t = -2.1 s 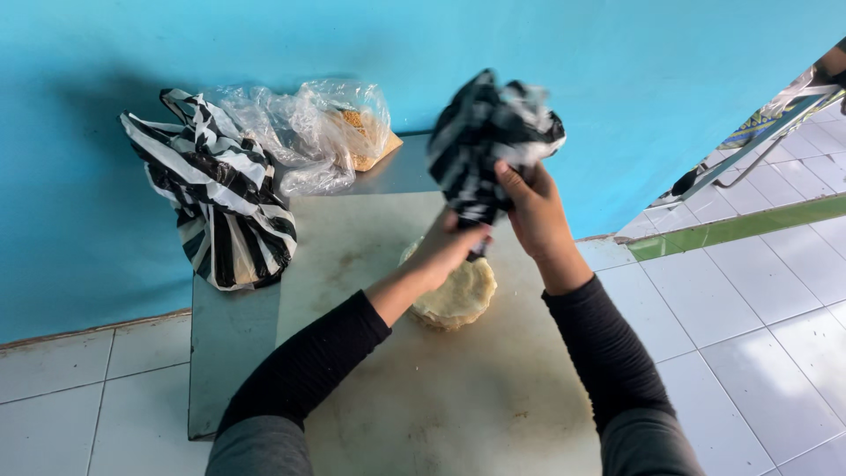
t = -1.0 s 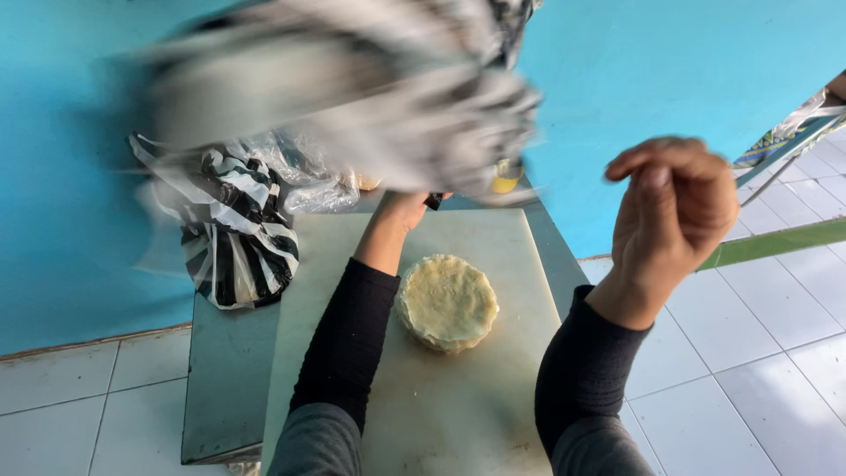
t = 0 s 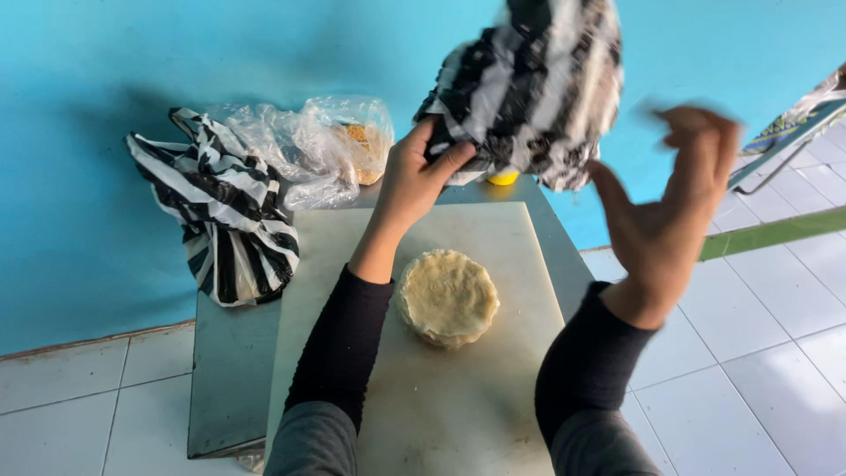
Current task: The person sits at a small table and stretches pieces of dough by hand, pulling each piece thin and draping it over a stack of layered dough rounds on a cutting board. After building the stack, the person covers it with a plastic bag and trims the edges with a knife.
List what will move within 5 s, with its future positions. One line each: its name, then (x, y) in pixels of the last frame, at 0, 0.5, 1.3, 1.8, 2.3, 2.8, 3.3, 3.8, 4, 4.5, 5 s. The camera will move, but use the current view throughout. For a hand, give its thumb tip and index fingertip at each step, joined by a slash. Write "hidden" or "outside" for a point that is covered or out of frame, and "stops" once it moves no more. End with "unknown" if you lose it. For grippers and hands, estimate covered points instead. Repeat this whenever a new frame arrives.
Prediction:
black-and-white striped plastic bag: (526, 93) (563, 138) (472, 122) (511, 137) (436, 155) (439, 165) (436, 133) (445, 141) (442, 142) (421, 114) (474, 102)
left hand: (469, 143)/(464, 128) (413, 139)/(418, 122) (351, 129)/(360, 116) (360, 130)/(364, 118) (403, 182)/(398, 170) (366, 116)/(353, 121) (382, 102)/(359, 82) (400, 112)/(393, 84) (344, 100)/(382, 82) (355, 132)/(406, 117) (294, 111)/(338, 80)
right hand: (587, 167)/(656, 117) (711, 128)/(705, 130) (567, 200)/(596, 136) (636, 141)/(638, 102) (411, 344)/(360, 334) (430, 279)/(470, 167) (465, 155)/(459, 143) (516, 141)/(499, 128) (488, 163)/(471, 148) (524, 143)/(595, 90) (598, 122)/(597, 99)

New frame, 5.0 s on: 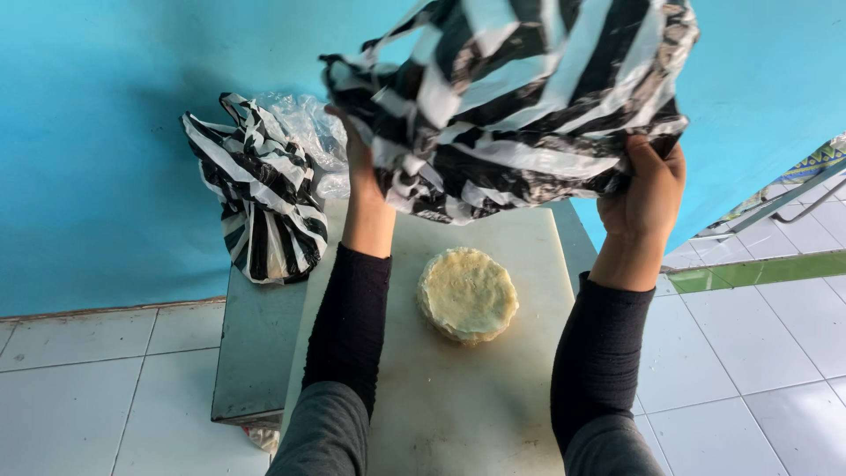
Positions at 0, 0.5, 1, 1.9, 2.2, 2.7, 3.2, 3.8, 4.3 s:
black-and-white striped plastic bag: (509, 106) (478, 109) (472, 119) (470, 112) (475, 130) (463, 159) stops
kitchen knife: hidden hidden (523, 139) (623, 101) (610, 111) (535, 203) (546, 285) (520, 322) (493, 299)
left hand: (333, 104)/(377, 77) (344, 114)/(387, 81) (357, 103)/(390, 92) (459, 147)/(454, 131) (453, 161)/(439, 150) (493, 248)/(493, 197) (543, 371)/(519, 286) (469, 271)/(460, 224) (450, 267)/(494, 220)
right hand: (634, 133)/(634, 111) (566, 174)/(589, 161) (557, 136)/(554, 144) (743, 142)/(730, 147) (737, 140)/(726, 146) (638, 154)/(638, 159) (538, 309)/(521, 301) (534, 332)/(525, 303) (494, 332)/(514, 284)

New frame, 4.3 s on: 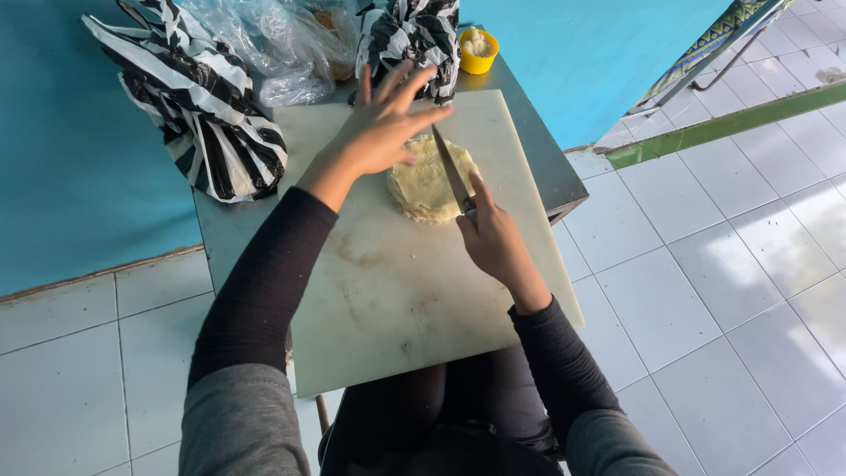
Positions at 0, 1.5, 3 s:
left hand: (411, 167)/(446, 112) (393, 195)/(447, 157) (392, 190)/(449, 157)
right hand: (461, 215)/(473, 168) (444, 211)/(444, 178) (448, 203)/(444, 178)

